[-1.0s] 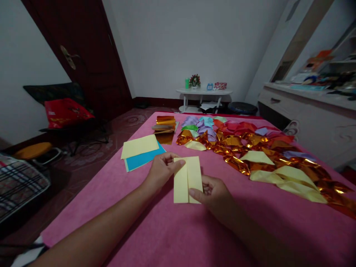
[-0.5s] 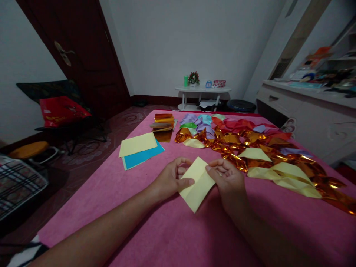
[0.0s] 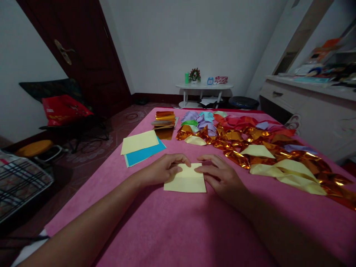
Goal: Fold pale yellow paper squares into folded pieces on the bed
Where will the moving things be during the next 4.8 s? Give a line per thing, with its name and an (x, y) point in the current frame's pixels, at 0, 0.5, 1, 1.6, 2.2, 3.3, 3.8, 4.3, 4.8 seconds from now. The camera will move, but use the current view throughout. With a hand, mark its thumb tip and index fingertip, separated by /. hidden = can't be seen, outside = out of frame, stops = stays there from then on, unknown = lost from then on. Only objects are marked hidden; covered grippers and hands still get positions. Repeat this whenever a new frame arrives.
folded pale yellow paper: (185, 178) (187, 156) (195, 167) stops
left hand: (183, 170)/(190, 167) (185, 159)/(185, 149) (187, 178)/(197, 168) (189, 189)/(199, 183) (191, 186)/(198, 184) (193, 178)/(192, 180) (195, 180)/(193, 181) (192, 177)/(191, 180) (192, 178)/(189, 176)
right hand: (206, 172)/(195, 171) (208, 174)/(196, 163) (210, 173)/(201, 174) (217, 183)/(203, 183) (207, 181)/(204, 181) (208, 181)/(204, 183) stops

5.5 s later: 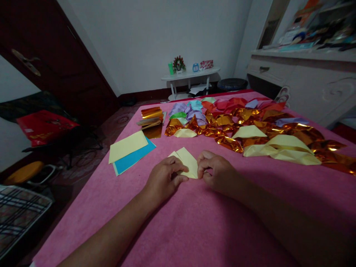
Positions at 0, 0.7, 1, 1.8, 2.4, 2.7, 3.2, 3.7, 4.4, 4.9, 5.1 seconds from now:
left hand: (189, 178)/(190, 172) (191, 182)/(194, 178) (190, 183)/(196, 178) (187, 184)/(196, 177) (188, 185)/(196, 175) (186, 184)/(195, 177) (188, 184)/(196, 174) (189, 183)/(196, 179) stops
right hand: (207, 173)/(200, 178) (201, 168)/(196, 172) (198, 167)/(195, 172) (197, 167)/(195, 164) (195, 167)/(195, 163) (195, 167)/(195, 163) (194, 166)/(195, 163) (194, 166)/(196, 164) (200, 154)/(200, 152) (193, 167)/(192, 150) (193, 166)/(193, 145)

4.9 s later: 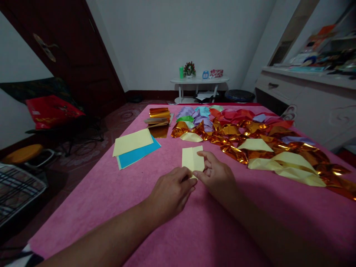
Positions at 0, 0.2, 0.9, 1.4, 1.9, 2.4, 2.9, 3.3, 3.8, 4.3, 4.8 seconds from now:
folded pale yellow paper: (193, 161) (193, 161) (198, 153) (200, 155) (198, 159) (191, 183) (179, 201) (180, 193) (181, 192) (181, 184) (180, 183)
left hand: (194, 188)/(198, 183) (194, 187)/(198, 183) (196, 170)/(196, 180) (196, 172)/(193, 185) (181, 165)/(179, 174) (176, 167)/(170, 174) (175, 176)/(167, 177) (189, 171)/(190, 174) (190, 176)/(193, 178) (164, 199)/(180, 200) (163, 199)/(175, 199)
right hand: (196, 172)/(197, 155) (196, 170)/(198, 150) (194, 162)/(214, 138) (189, 167)/(192, 170) (197, 160)/(196, 166) (190, 175)/(188, 168) (195, 182)/(184, 180) (195, 190)/(191, 196) (195, 195)/(195, 201) (188, 197)/(189, 203) (190, 194)/(192, 201)

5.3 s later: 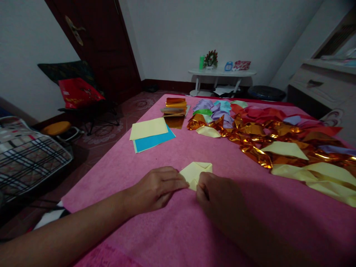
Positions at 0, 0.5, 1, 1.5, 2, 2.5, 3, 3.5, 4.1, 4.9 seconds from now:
folded pale yellow paper: (195, 175) (195, 175) (196, 175) (196, 175) (195, 174) (196, 174) (204, 178) (204, 178) (204, 174) (204, 173)
left hand: (177, 189)/(193, 187) (181, 190)/(192, 188) (182, 192)/(192, 188) (178, 188)/(192, 192) (178, 188)/(193, 191) (179, 174)/(193, 171) (189, 176)/(199, 175) (198, 197)/(202, 186) (198, 187)/(203, 184) (203, 188)/(205, 186)
right hand: (203, 187)/(204, 192) (202, 186)/(204, 192) (200, 185)/(203, 190) (200, 185)/(203, 191) (200, 189)/(197, 194) (209, 180)/(207, 186) (220, 179)/(214, 188) (226, 186)/(216, 186) (226, 191)/(212, 187) (217, 181)/(214, 186)

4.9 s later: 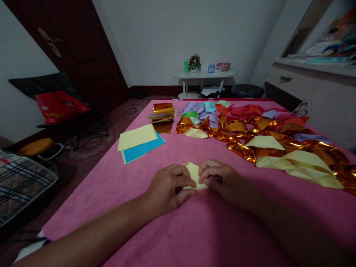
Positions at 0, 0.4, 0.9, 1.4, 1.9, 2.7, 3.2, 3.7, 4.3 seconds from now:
folded pale yellow paper: (194, 176) (193, 176) (193, 177) (193, 176) (193, 177) (189, 179) (192, 172) (192, 167) (192, 166)
left hand: (194, 191)/(196, 189) (192, 190)/(194, 191) (193, 190)/(191, 191) (193, 190)/(198, 192) (195, 192)/(198, 193) (176, 171)/(186, 171) (179, 181)/(188, 174) (183, 172)/(188, 172) (183, 166)/(179, 169)
right hand: (207, 181)/(204, 188) (206, 189)/(205, 190) (206, 185)/(207, 191) (206, 184)/(206, 189) (210, 185)/(205, 185) (208, 194)/(198, 190) (209, 180)/(202, 179) (204, 171)/(200, 174) (203, 164)/(205, 170)

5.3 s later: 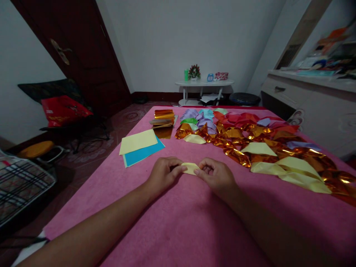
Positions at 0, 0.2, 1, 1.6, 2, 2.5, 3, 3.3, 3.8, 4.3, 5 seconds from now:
folded pale yellow paper: (190, 168) (191, 172) (184, 164) (192, 177) (189, 173) (190, 168) (189, 175) (190, 173) (191, 170) (190, 175) (191, 174)
left hand: (186, 167)/(185, 171) (186, 165)/(186, 175) (178, 157)/(175, 171) (188, 169)/(186, 177) (179, 157)/(174, 163) (185, 160)/(186, 168) (187, 163)/(186, 172) (188, 164)/(189, 172) (193, 173)/(192, 169) (193, 172)/(189, 170) (182, 158)/(182, 166)
right hand: (196, 170)/(198, 172) (194, 169)/(194, 174) (193, 170)/(196, 180) (195, 172)/(200, 185) (194, 173)/(200, 187) (194, 169)/(199, 184) (193, 171)/(194, 184) (196, 171)/(195, 170) (192, 173)/(194, 165) (190, 175)/(192, 177) (193, 173)/(193, 177)

